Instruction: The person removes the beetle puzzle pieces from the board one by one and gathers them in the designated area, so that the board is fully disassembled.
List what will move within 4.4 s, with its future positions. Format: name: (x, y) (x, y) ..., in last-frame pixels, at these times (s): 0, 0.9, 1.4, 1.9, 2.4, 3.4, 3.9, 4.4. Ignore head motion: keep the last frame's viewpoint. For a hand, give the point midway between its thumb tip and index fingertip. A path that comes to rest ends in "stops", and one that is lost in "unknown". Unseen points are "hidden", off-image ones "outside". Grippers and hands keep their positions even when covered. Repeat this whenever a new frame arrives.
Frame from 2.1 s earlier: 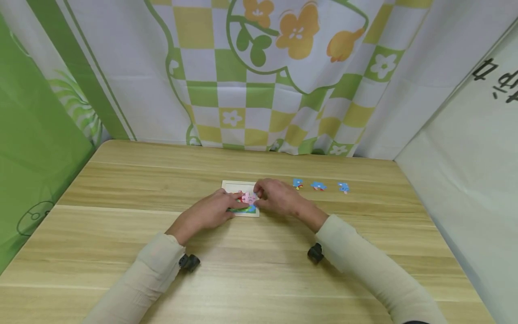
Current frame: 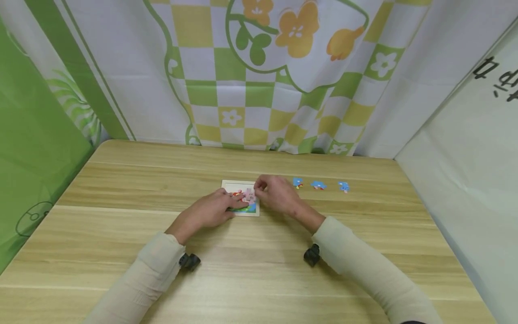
pink puzzle piece: (248, 195) (279, 197) (303, 197) (328, 199) (344, 203) stops
right hand: (260, 190) (287, 192) (311, 192) (335, 194) (351, 198) stops

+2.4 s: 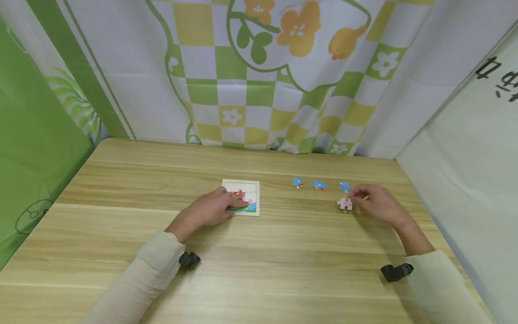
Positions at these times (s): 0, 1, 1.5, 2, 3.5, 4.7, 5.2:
right hand: (351, 198) (353, 196) (353, 196) (353, 196) (307, 194) (248, 189) (246, 189)

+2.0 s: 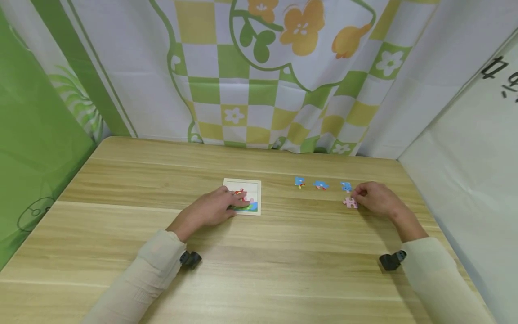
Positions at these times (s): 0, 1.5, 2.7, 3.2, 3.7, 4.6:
red and yellow puzzle piece: (241, 193) (241, 193) (241, 193) (240, 194) (240, 194) (251, 190)
right hand: (355, 197) (309, 194) (249, 188) (248, 189) (247, 188) (259, 182)

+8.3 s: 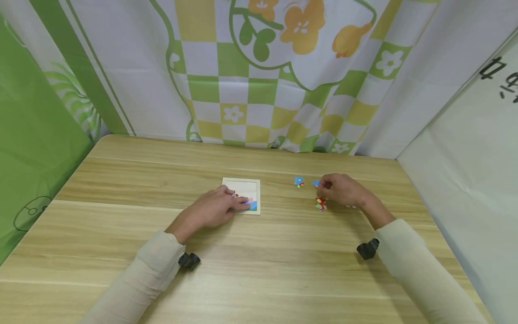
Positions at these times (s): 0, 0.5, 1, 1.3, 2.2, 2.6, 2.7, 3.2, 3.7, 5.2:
blue, red and yellow puzzle piece: (233, 193) (233, 193) (233, 193) (233, 193) (233, 193) (232, 193) (232, 194) (232, 194) (232, 194) (264, 188)
right hand: (321, 192) (304, 187) (284, 189) (266, 187) (241, 189) (241, 190) (240, 190) (239, 189) (239, 189) (273, 182)

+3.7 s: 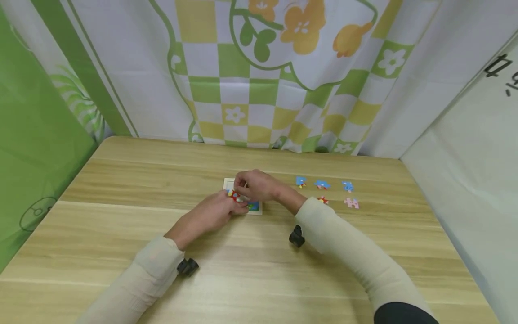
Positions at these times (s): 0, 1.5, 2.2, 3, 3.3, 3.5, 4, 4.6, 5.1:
blue, red and yellow puzzle piece: (233, 194) (265, 188) (290, 197) (302, 199) stops
right hand: (241, 189) (274, 183) (299, 192) (308, 193) (308, 194) (309, 193) (302, 195) (274, 197) (257, 201)

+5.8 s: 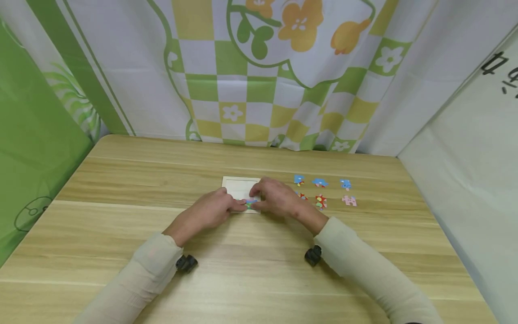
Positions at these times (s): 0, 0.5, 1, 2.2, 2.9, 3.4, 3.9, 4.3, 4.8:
blue and green puzzle piece: (251, 203) (251, 203) (253, 204) (280, 201) (317, 213) (343, 216) (354, 219) stops
right hand: (255, 201) (256, 199) (257, 196) (286, 192) (322, 204) (347, 207) (356, 209) stops

